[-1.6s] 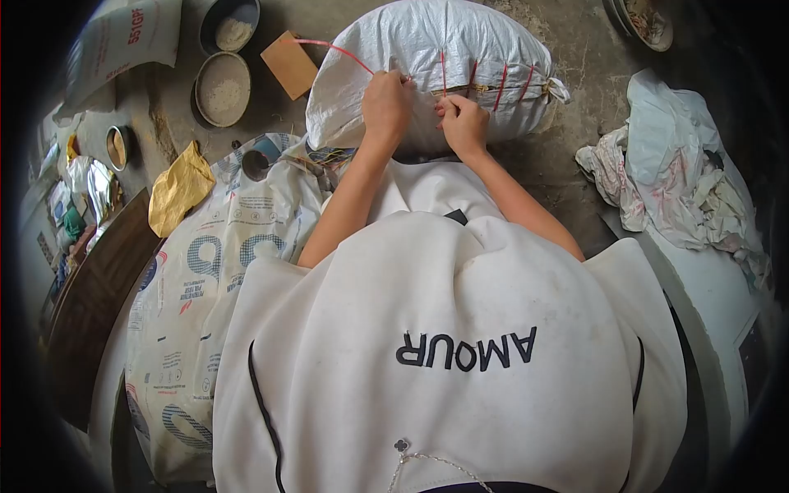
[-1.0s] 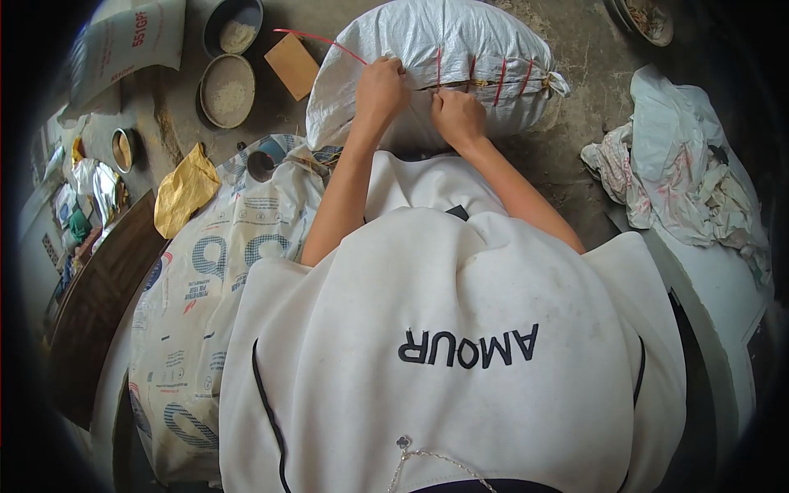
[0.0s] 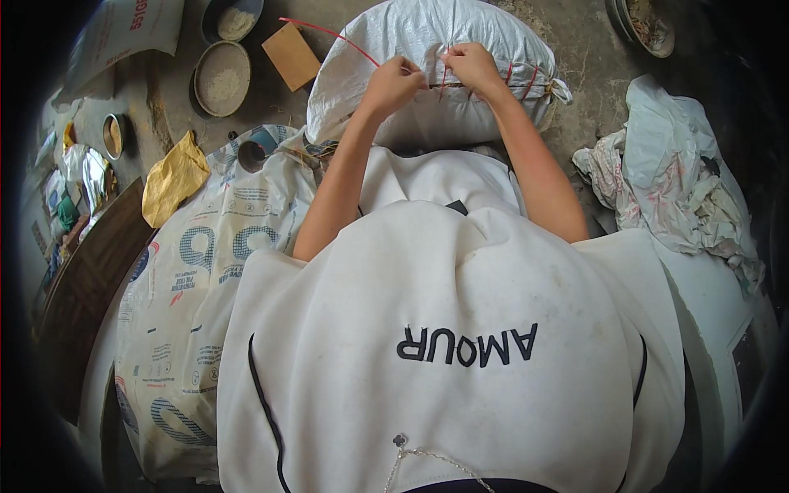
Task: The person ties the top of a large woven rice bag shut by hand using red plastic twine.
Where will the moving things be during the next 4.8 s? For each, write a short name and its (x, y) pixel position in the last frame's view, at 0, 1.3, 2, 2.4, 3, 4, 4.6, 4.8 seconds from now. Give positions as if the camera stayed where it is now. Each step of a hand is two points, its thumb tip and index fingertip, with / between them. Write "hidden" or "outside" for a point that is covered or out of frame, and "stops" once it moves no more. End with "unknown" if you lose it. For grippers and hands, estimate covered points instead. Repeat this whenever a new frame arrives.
left hand: (426, 76)/(413, 79) (450, 55)/(466, 32) (459, 63)/(468, 38) (418, 85)/(406, 79) (427, 76)/(411, 86) (415, 79)/(401, 91) (405, 82)/(400, 92) (365, 62)/(360, 74)
right hand: (441, 58)/(446, 66) (446, 49)/(441, 65) (447, 77)/(449, 90) (453, 81)/(451, 98) (453, 83)/(448, 103) (416, 76)/(413, 72) (415, 84)/(411, 80) (418, 83)/(417, 80)

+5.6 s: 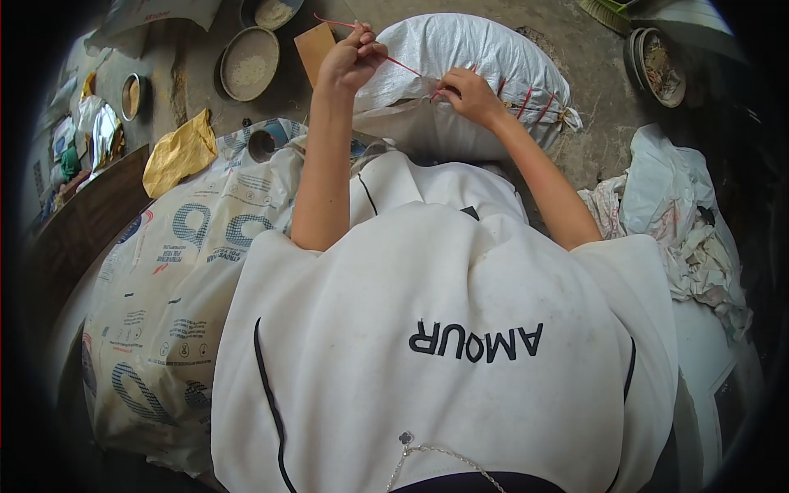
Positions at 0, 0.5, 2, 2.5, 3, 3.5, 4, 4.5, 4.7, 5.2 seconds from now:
white woven rice sack: (454, 84) (462, 87) (451, 87) (451, 87) (462, 91) (471, 93) (459, 93) stops
red plastic twine: (394, 62) (402, 95) (380, 145) (422, 159) (434, 158) (441, 125) (437, 118) (432, 124) (415, 178) (387, 173)
left hand: (359, 24)/(365, 28) (367, 75)/(367, 75) (358, 142)/(372, 145) (376, 147)/(365, 152) (392, 121)/(389, 100) (388, 103)/(387, 88) (397, 100)/(388, 88) (436, 188)/(430, 188) (408, 192)/(404, 190) (374, 197)/(371, 197)
right hand: (446, 92)/(446, 88) (456, 85)/(448, 76) (391, 107)/(386, 122) (441, 105)/(435, 119) (443, 112)/(437, 128) (437, 142)/(436, 146) (431, 132)/(428, 143) (424, 135)/(420, 147) (419, 141)/(419, 151) (410, 128)/(414, 125)

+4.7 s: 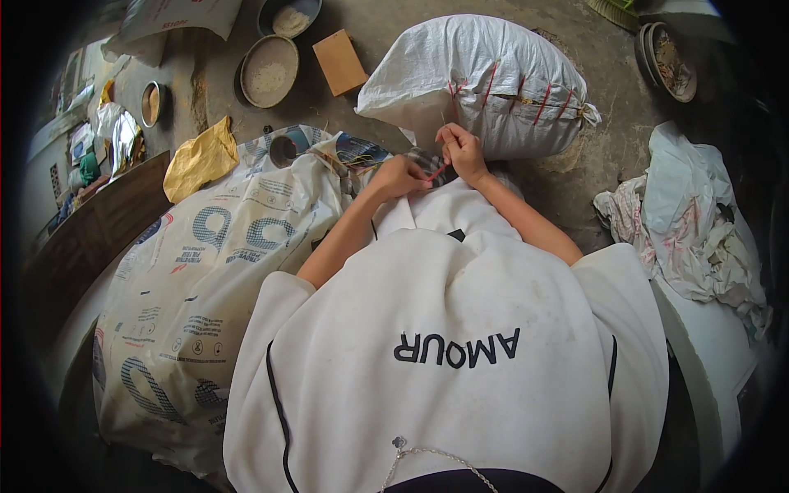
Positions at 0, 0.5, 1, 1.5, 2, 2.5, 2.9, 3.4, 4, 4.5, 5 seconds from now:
red plastic twine: (438, 173) (410, 167) (406, 157) (439, 143) (465, 138) (472, 147) (476, 148) (460, 109) (455, 104) (455, 99) (420, 148)
long metal needle: (443, 121) hidden hidden hidden (431, 115) (440, 108) (457, 111) hidden hidden hidden hidden
left hand: (431, 187)/(427, 186) (396, 193)/(393, 193) (387, 187)/(384, 184) (420, 131)/(408, 104) (409, 99)/(402, 91) (412, 95)/(409, 90) (412, 94)/(404, 89) (419, 98)/(413, 92) (411, 101)/(409, 90) (418, 81)/(415, 78) (414, 70)/(409, 73)
right hand: (441, 136)/(441, 146) (431, 122)/(436, 119) (427, 120)/(426, 119) (450, 107)/(447, 108) (461, 122)/(459, 121) (478, 120)/(475, 120) (477, 121)/(475, 120) (444, 140)/(444, 127) (430, 126)/(431, 120) (422, 115)/(428, 109) (426, 123)/(431, 109)

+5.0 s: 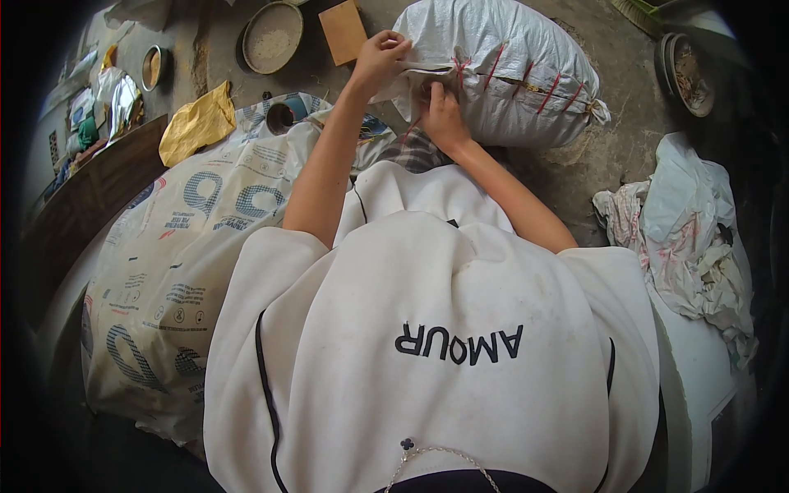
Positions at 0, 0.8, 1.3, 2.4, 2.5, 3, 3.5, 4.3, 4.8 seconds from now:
white woven rice sack: (493, 71) (484, 73) (474, 66) (466, 73) (474, 66) stops
red plastic twine: (412, 127) (416, 83) (419, 91) (414, 45) (412, 39) (403, 42) (402, 41) (398, 40) (376, 54)
long metal needle: hidden hidden (401, 6) hidden hidden outside (400, 15) (399, 23) hidden
left hand: (413, 45)/(408, 47) (393, 19)/(390, 18) (415, 75)/(410, 53) (423, 56)/(419, 50) (416, 51)/(411, 43) (398, 45)/(399, 45) (388, 29)/(384, 32) (434, 58)/(433, 54) (425, 69)/(426, 65)
right hand: (421, 101)/(428, 87) (400, 36)/(394, 29) (400, 16)/(398, 26) outside outside (409, 23)/(403, 34) (402, 34)/(397, 49) (411, 32)/(414, 45) (367, 27)/(370, 40)

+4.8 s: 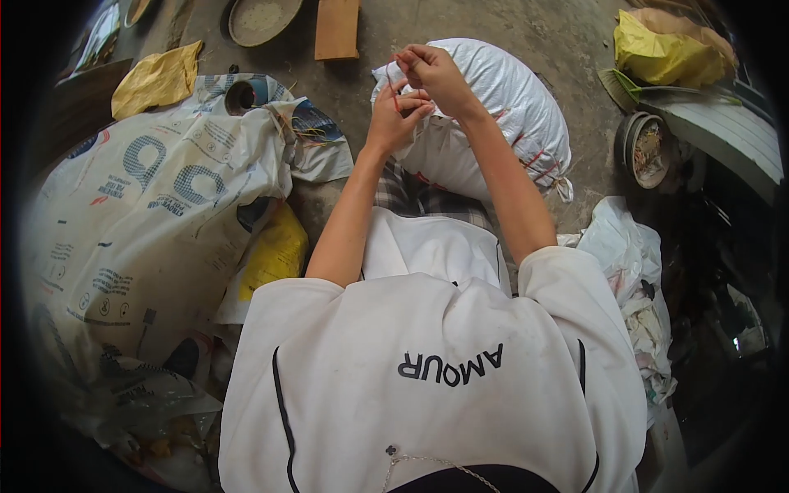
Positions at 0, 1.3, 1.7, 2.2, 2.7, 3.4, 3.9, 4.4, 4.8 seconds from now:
red plastic twine: (392, 81) (433, 33) (457, 34) (493, 29) (471, 26) (401, 23) (486, 48) (438, 125) (420, 160)
long metal needle: hidden hidden (509, 42) (532, 50) (508, 33) (447, 21) hidden hidden hidden
left hand: (429, 110)/(431, 105) (441, 117)/(437, 102) (392, 146)/(415, 104) (415, 103)/(409, 101) (421, 90)/(426, 73) (438, 121)/(400, 69) (400, 84)/(403, 97) (414, 103)/(405, 103) (418, 96)/(410, 95)
right hand: (402, 54)/(398, 68) (456, 62)/(448, 79) (473, 75)/(464, 91) (493, 58)/(482, 68) (478, 67)/(477, 77) (423, 47)/(413, 64) (486, 71)/(475, 79) (480, 139)/(464, 143) (419, 163)/(414, 172)

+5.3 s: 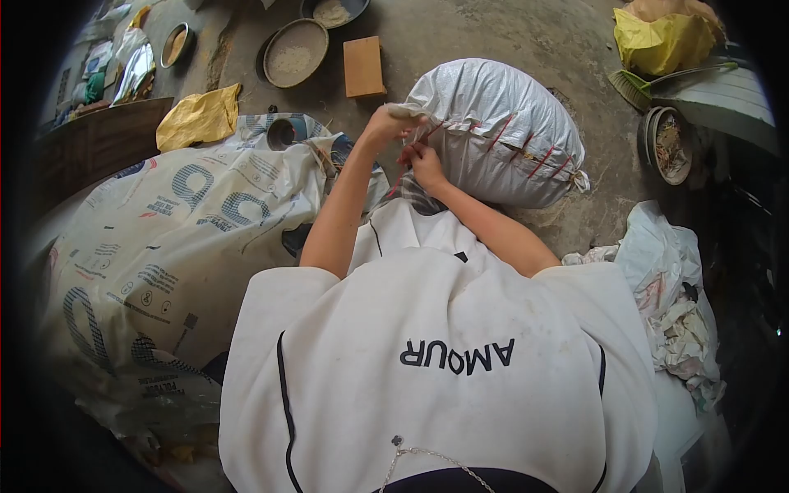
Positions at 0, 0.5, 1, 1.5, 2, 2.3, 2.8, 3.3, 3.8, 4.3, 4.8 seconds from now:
red plastic twine: (412, 153) (408, 155) (416, 152) (396, 175) (406, 171) (399, 134) (343, 120) (368, 102) (398, 79) (424, 81) (406, 79)
left hand: (424, 122)/(417, 121) (412, 149)/(410, 149) (412, 151)/(413, 156) (405, 150)/(403, 152) (402, 142)/(397, 142) (400, 139)/(397, 139) (383, 122)/(385, 125) (391, 119)/(391, 116) (421, 110)/(420, 105) (426, 101)/(428, 97) (411, 89)/(408, 80)
right hand: (406, 146)/(400, 154) (406, 152)/(400, 153) (407, 166)/(405, 166) (401, 175)/(396, 169) (408, 160)/(405, 153) (416, 181)/(405, 175) (515, 130)/(525, 129) (411, 134)/(423, 97) (487, 47)/(496, 40) (487, 64)/(492, 61) (419, 127)/(410, 106)

